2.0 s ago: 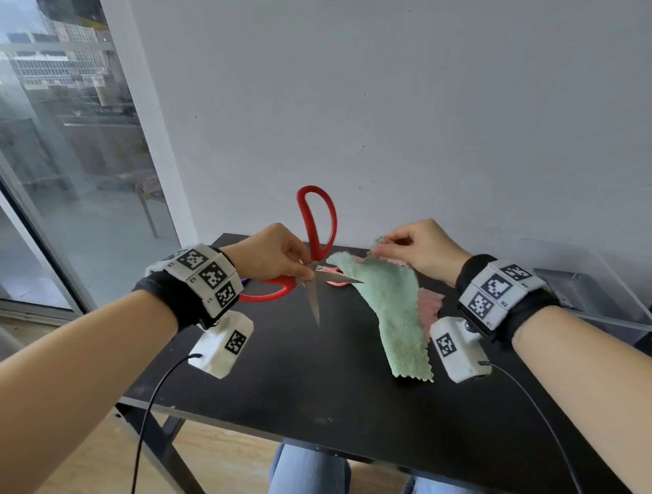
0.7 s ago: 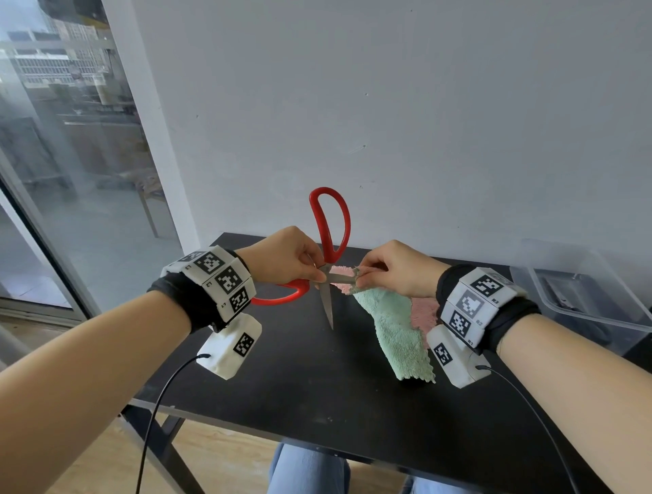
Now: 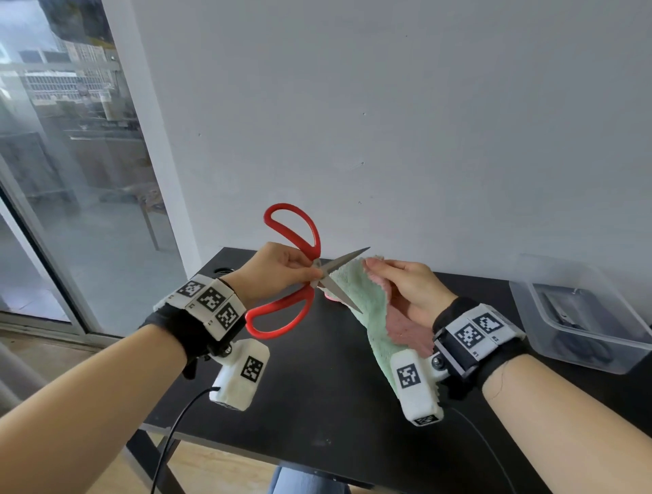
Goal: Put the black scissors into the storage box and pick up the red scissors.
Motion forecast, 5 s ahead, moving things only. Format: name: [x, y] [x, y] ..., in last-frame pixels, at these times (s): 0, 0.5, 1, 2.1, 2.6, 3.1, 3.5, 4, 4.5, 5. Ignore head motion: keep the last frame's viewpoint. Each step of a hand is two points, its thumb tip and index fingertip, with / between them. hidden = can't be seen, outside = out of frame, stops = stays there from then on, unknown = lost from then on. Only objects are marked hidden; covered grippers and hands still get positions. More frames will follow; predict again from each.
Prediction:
red-handled scissors: [314, 272] [321, 265] [325, 260] [299, 271] [324, 267] [322, 269] [304, 272] [302, 264] [318, 258] [307, 270]
green and pink towel: [382, 316] [380, 315] [375, 320] [389, 301] [369, 326] [368, 322] [367, 318] [374, 312] [370, 320] [377, 314]
left hand: [324, 268]/[318, 276] [329, 258]/[325, 266] [332, 260]/[328, 266] [310, 271]/[305, 279] [331, 265]/[325, 273] [330, 273]/[324, 280] [312, 269]/[308, 276] [308, 262]/[306, 267] [324, 260]/[321, 261] [311, 273]/[312, 269]
right hand: [366, 262]/[362, 267] [364, 253]/[351, 256] [343, 263]/[340, 263] [403, 243]/[398, 244] [351, 263]/[345, 266] [352, 262]/[348, 266] [369, 259]/[364, 261] [377, 258]/[371, 261] [356, 259]/[355, 257] [377, 263]/[377, 261]

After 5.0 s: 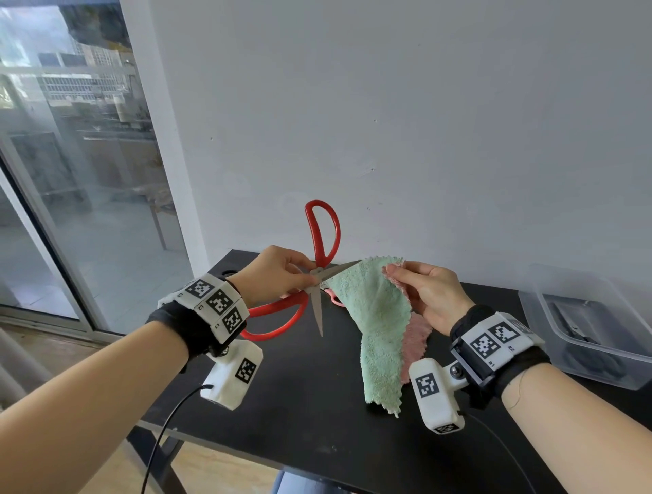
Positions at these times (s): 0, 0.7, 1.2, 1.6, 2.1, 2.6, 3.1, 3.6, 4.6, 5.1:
red-handled scissors: [316, 275] [323, 267] [323, 266] [322, 269] [326, 280] [331, 280] [345, 276] [348, 277] stops
green and pink towel: [384, 321] [388, 320] [394, 318] [394, 319] [398, 325] [397, 319] [388, 328] [378, 334] [374, 328] [373, 329]
left hand: [319, 278]/[320, 274] [328, 270]/[324, 265] [326, 269]/[323, 272] [325, 277]/[324, 274] [327, 290]/[309, 273] [331, 289]/[326, 286] [349, 278]/[347, 280] [353, 280]/[346, 286] [354, 282]/[334, 292] [357, 283]/[333, 294]
right hand: [386, 270]/[385, 268] [400, 270]/[398, 267] [405, 267]/[404, 264] [403, 266]/[402, 264] [406, 264]/[405, 261] [403, 261]/[401, 259] [372, 258]/[369, 257] [352, 265]/[356, 259] [361, 257]/[354, 267] [359, 266]/[355, 274]

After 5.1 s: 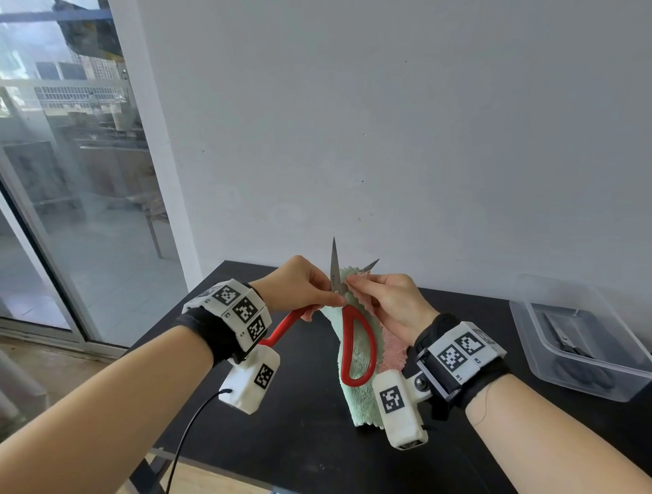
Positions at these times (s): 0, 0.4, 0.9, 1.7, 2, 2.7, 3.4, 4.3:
red-handled scissors: [340, 293] [342, 305] [349, 307] [341, 308] [347, 310] [351, 313] [336, 308] [338, 306]
green and pink towel: [363, 343] [369, 346] [368, 345] [371, 352] [370, 351] [373, 354] [377, 345] [368, 351]
left hand: [346, 297]/[322, 308] [348, 305]/[321, 315] [358, 311]/[329, 320] [350, 314]/[322, 325] [355, 316]/[327, 323] [362, 319]/[334, 325] [346, 311]/[317, 322] [348, 313]/[317, 320]
right hand: [348, 279]/[344, 287] [359, 280]/[360, 290] [370, 279]/[367, 290] [357, 297]/[352, 297] [357, 295]/[356, 297] [371, 288]/[370, 297] [383, 283]/[375, 288] [345, 292]/[343, 300]

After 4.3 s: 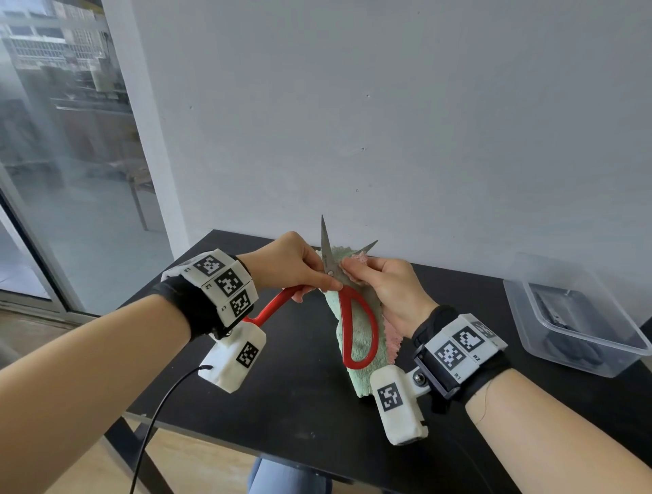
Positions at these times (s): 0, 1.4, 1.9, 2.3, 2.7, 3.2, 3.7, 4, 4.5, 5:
red-handled scissors: [334, 275] [315, 267] [332, 248] [336, 243] [338, 233] [343, 228] [337, 235] [337, 235] [344, 257] [345, 254]
left hand: [344, 282]/[311, 290] [323, 269]/[304, 279] [338, 246]/[321, 264] [331, 259]/[327, 244] [311, 249]/[298, 211] [323, 234]/[322, 239] [335, 232]/[334, 232] [335, 231]/[334, 234] [343, 255]/[344, 254] [349, 253]/[348, 256]
right hand: [342, 261]/[339, 269] [380, 263]/[376, 269] [354, 260]/[348, 262] [344, 264]/[340, 256] [344, 252]/[337, 248] [345, 246]/[336, 243] [339, 254]/[330, 249] [369, 267]/[366, 268] [404, 284]/[418, 295] [404, 285]/[412, 285]

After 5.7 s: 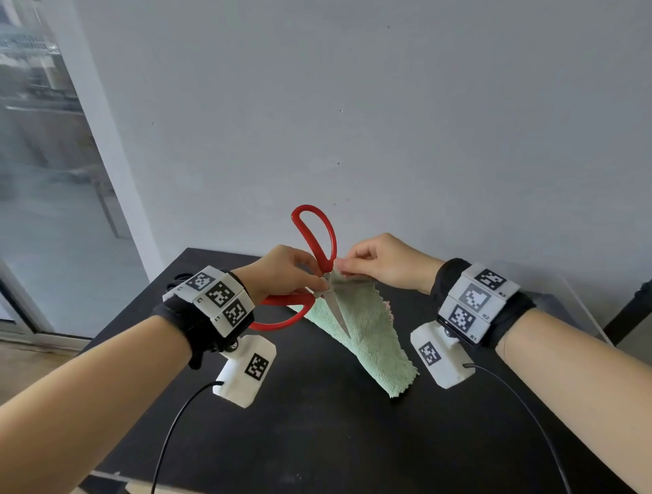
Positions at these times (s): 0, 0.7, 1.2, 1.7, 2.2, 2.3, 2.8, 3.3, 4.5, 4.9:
red-handled scissors: [324, 279] [328, 279] [315, 279] [304, 279] [325, 284] [326, 283] [323, 281] [305, 242] [341, 223] [349, 232]
left hand: [331, 284]/[326, 280] [332, 279]/[326, 273] [317, 277]/[313, 272] [310, 277]/[305, 272] [325, 288]/[323, 280] [327, 286]/[323, 278] [322, 283]/[319, 276] [308, 241]/[302, 237] [286, 200]/[283, 201] [293, 245]/[296, 246]
right hand: [335, 261]/[339, 274] [331, 284]/[338, 290] [342, 280]/[345, 292] [365, 273]/[367, 282] [333, 281]/[336, 291] [330, 288]/[335, 293] [347, 292]/[355, 296] [353, 291]/[358, 284] [354, 264]/[349, 258] [361, 264]/[356, 259]

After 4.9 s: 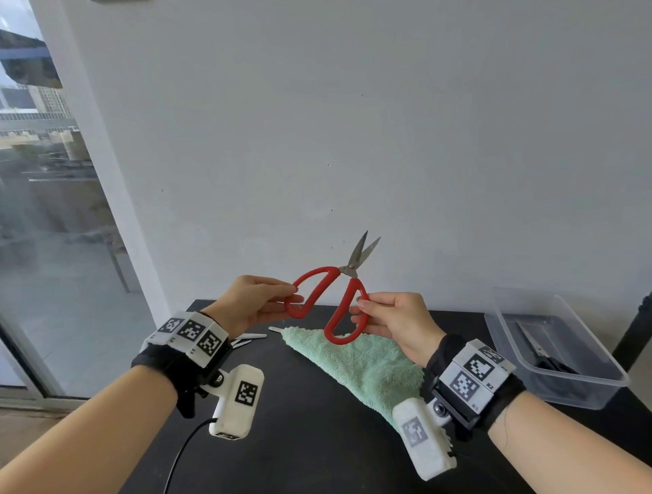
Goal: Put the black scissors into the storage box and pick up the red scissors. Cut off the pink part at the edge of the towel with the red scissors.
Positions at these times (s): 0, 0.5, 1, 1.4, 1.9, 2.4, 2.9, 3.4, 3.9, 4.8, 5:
red-handled scissors: [344, 275] [342, 273] [353, 274] [418, 271] [563, 296] [571, 344] [559, 356] [560, 365] [560, 365] hidden hidden
left hand: [294, 291]/[297, 292] [306, 310]/[302, 301] [324, 311]/[318, 298] [381, 299]/[382, 298] [492, 327]/[489, 323] [526, 348]/[508, 317] [523, 343]/[514, 320] [466, 328]/[466, 328] [310, 325]/[312, 329] [194, 337]/[202, 318] [193, 344]/[205, 321]
right hand: [359, 304]/[354, 300] [358, 298]/[355, 290] [363, 310]/[365, 280] [437, 300]/[438, 283] [597, 328]/[589, 313] [605, 359]/[597, 350] [574, 351]/[573, 347] [526, 336]/[545, 340] [351, 333]/[359, 335] [232, 334]/[234, 329] [236, 339]/[234, 337]

